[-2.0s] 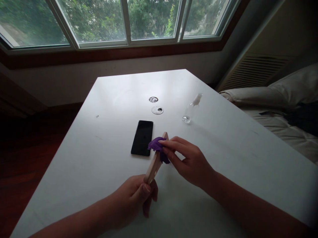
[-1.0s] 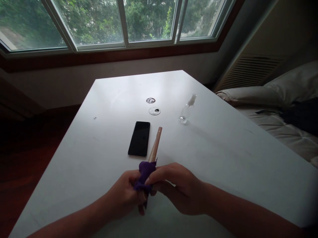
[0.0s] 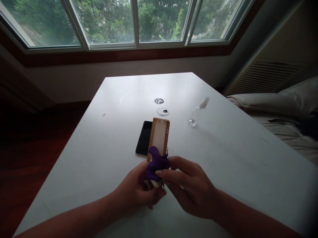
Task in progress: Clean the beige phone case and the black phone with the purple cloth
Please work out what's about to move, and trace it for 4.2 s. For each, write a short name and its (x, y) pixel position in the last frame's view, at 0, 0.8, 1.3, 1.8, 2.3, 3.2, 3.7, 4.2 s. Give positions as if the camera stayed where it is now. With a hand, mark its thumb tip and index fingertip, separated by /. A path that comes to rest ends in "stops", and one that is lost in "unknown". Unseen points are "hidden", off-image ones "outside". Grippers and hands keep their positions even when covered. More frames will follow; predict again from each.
beige phone case: (158, 149) (159, 150) (160, 150) (161, 153) (156, 148) (148, 150) (161, 165) hidden
purple cloth: (157, 165) (161, 155) (166, 144) (171, 136) (155, 166) (148, 167) (173, 137) (161, 168)
left hand: (164, 190)/(161, 173) (163, 183)/(157, 170) (163, 185)/(156, 171) (163, 186)/(155, 174) (163, 180)/(157, 172) (147, 183)/(152, 193) (167, 208)/(157, 195) unknown
right hand: (170, 181)/(158, 174) (172, 173)/(164, 165) (175, 164)/(170, 156) (178, 156)/(174, 147) (169, 183)/(158, 176) (167, 185)/(153, 170) (174, 173)/(176, 145) (179, 191)/(168, 175)

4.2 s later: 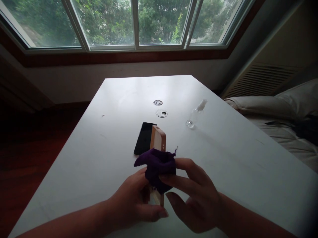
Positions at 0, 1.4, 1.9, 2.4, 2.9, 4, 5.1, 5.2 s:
beige phone case: hidden (178, 172) (170, 168) (165, 170) (171, 182) (172, 187) (174, 183) (173, 183)
purple cloth: (158, 168) (195, 136) (175, 131) (165, 173) (189, 147) (189, 150) (167, 142) (166, 143)
right hand: (175, 192)/(164, 175) (231, 174)/(194, 135) (191, 190)/(183, 143) (184, 189)/(174, 176) (193, 160)/(192, 143) (193, 163)/(192, 147) (178, 174)/(174, 151) (177, 173)/(172, 152)

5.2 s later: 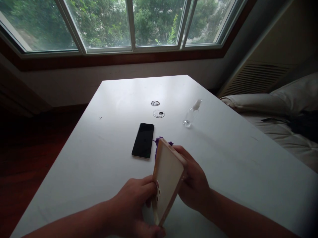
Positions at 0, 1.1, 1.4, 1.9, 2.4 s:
beige phone case: (167, 180) (160, 179) (161, 178) (157, 166) (155, 167)
purple cloth: (158, 142) (149, 161) (152, 162) (158, 164) (164, 166)
left hand: outside/(154, 205) outside/(151, 211) outside/(157, 209) (163, 223)/(154, 197) (169, 224)/(159, 203)
right hand: (169, 171)/(163, 151) (166, 174)/(156, 160) (167, 172)/(157, 161) (166, 164)/(157, 149) (167, 173)/(157, 158)

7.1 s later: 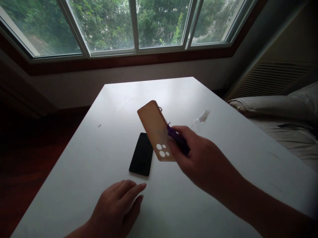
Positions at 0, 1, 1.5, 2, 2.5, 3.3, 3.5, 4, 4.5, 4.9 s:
beige phone case: (158, 131) (186, 169) (205, 178) (172, 176) (149, 162) (138, 143) stops
purple cloth: (178, 139) (189, 163) (210, 157) (174, 143) (162, 188) (166, 170) (182, 169) (179, 136) (148, 147) (149, 147)
black phone with beige back: (142, 155) (158, 163) (147, 146) (122, 150) (110, 142) (114, 142) (130, 152) (153, 155) (148, 153) (147, 152)
left hand: (137, 198)/(146, 186) (166, 174)/(153, 165) (149, 159)/(139, 144) (122, 149)/(122, 139) (107, 138)/(118, 134) (109, 138)/(121, 132) (125, 145)/(137, 139) (148, 146)/(158, 144) (141, 141)/(155, 146) (138, 138)/(154, 140)
right hand: (170, 144)/(169, 133) (196, 175)/(187, 163) (211, 168)/(199, 157) (181, 152)/(169, 142) (157, 175)/(151, 176) (165, 167)/(154, 156) (187, 162)/(171, 155) (185, 126)/(181, 123) (154, 160)/(149, 160) (140, 187)/(141, 147)

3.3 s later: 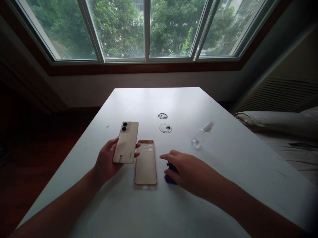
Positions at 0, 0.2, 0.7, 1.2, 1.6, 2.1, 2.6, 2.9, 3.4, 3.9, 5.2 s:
purple cloth: (171, 173) (186, 173) (185, 144) (156, 150) (156, 150) (156, 149) (157, 153) (157, 152) (159, 149) stops
black phone with beige back: (126, 142) (140, 153) (159, 158) (155, 157) (154, 155) (155, 154) (155, 153) (155, 154) (155, 156) (156, 160) (154, 156)
left hand: (122, 138)/(131, 134) (137, 146)/(146, 142) (156, 149)/(164, 149) (148, 144)/(161, 151) (146, 142)/(160, 144) (145, 141)/(159, 144) (144, 142)/(160, 146) (145, 142)/(161, 146) (148, 144)/(160, 149) (150, 143)/(162, 148) (143, 142)/(157, 145)
right hand: (170, 171)/(160, 159) (190, 168)/(176, 160) (191, 134)/(187, 132) (161, 163)/(156, 162) (147, 185)/(149, 150) (149, 181)/(151, 148) (151, 186)/(150, 150) (153, 179)/(150, 150) (153, 167)/(153, 145) (152, 169)/(151, 147) (152, 172)/(150, 149)

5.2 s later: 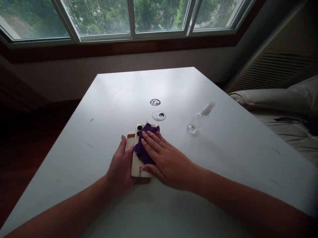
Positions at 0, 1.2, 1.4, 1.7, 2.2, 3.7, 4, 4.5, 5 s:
purple cloth: (147, 143) (145, 151) (155, 139) (156, 151) (159, 156) (159, 131) (140, 152) (146, 144) (146, 145)
black phone with beige back: (144, 152) (144, 158) (144, 172) (144, 174) (144, 178) (149, 160) (146, 155) (144, 160) (144, 158)
left hand: (129, 136)/(148, 138) (133, 139)/(151, 144) (139, 143)/(153, 156) (139, 144)/(154, 154) (142, 146)/(156, 162) (144, 144)/(164, 149) (134, 138)/(155, 143) stops
right hand: (140, 177)/(138, 145) (144, 183)/(135, 165) (153, 165)/(144, 154) (156, 174)/(149, 166) (161, 153)/(148, 142) (157, 142)/(158, 123) (143, 174)/(138, 147) (150, 157)/(146, 139) (150, 154)/(146, 140)

